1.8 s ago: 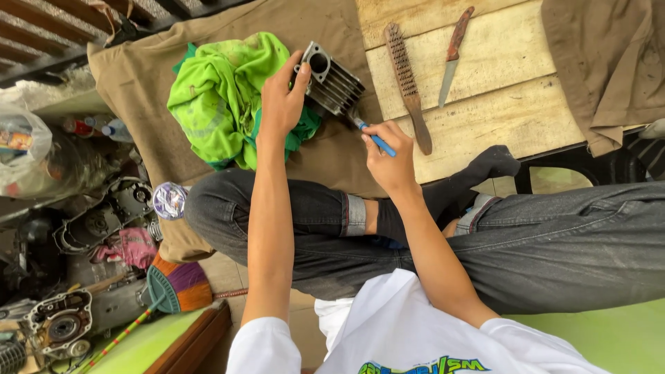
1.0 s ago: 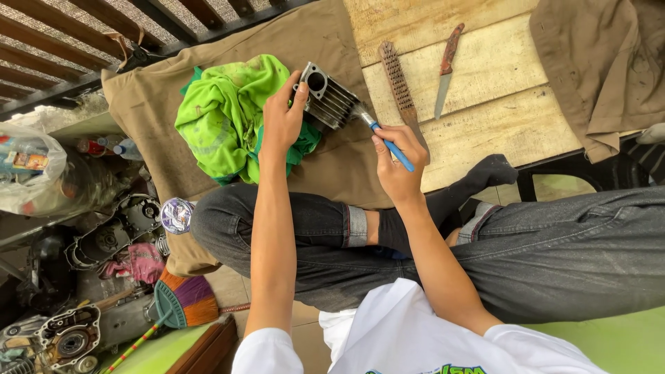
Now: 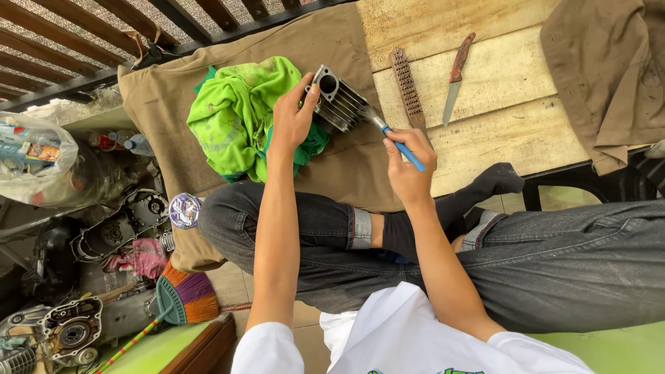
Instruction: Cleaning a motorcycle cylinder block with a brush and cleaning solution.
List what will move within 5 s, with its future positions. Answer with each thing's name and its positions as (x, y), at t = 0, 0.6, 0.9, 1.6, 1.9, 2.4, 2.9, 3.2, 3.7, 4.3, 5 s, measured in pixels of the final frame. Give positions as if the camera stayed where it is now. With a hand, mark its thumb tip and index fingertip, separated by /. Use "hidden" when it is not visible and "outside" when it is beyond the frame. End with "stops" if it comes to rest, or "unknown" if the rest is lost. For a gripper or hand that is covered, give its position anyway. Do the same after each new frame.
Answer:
blue-handled paintbrush: (392, 135) (390, 134) (388, 137) (387, 137) (386, 136) (389, 137) (375, 134) (383, 137) (392, 139) (392, 134) (389, 134)
left hand: (318, 88)/(311, 75) (315, 87)/(310, 75) (317, 88)/(312, 74) (316, 86)/(311, 73) (320, 89)/(314, 75) (319, 88)/(314, 75) (328, 95)/(322, 77) (330, 94)/(323, 77) (331, 94)/(324, 77) (331, 96)/(325, 79) (327, 93)/(319, 77)
right hand: (383, 140)/(387, 136) (383, 140)/(386, 134) (380, 143)/(383, 137) (382, 140)/(385, 136) (383, 141)/(384, 137) (383, 139)/(385, 135) (372, 142)/(372, 135) (381, 141)/(380, 136) (385, 141)/(386, 134) stops

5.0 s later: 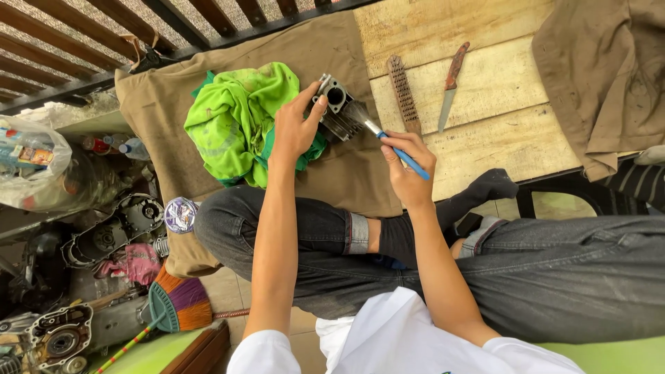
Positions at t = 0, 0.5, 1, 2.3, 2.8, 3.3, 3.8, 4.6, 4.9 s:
blue-handled paintbrush: (387, 140) (394, 142) (393, 141) (361, 149) (367, 148) (371, 150) (378, 151) (397, 150) (391, 151)
right hand: (382, 147)/(383, 139) (407, 152)/(406, 148) (419, 150)/(404, 140) (372, 176)/(373, 155) (375, 179)/(375, 164) (365, 151)/(371, 131) (375, 155)/(383, 133) (395, 153)/(397, 147) (386, 153)/(389, 145)

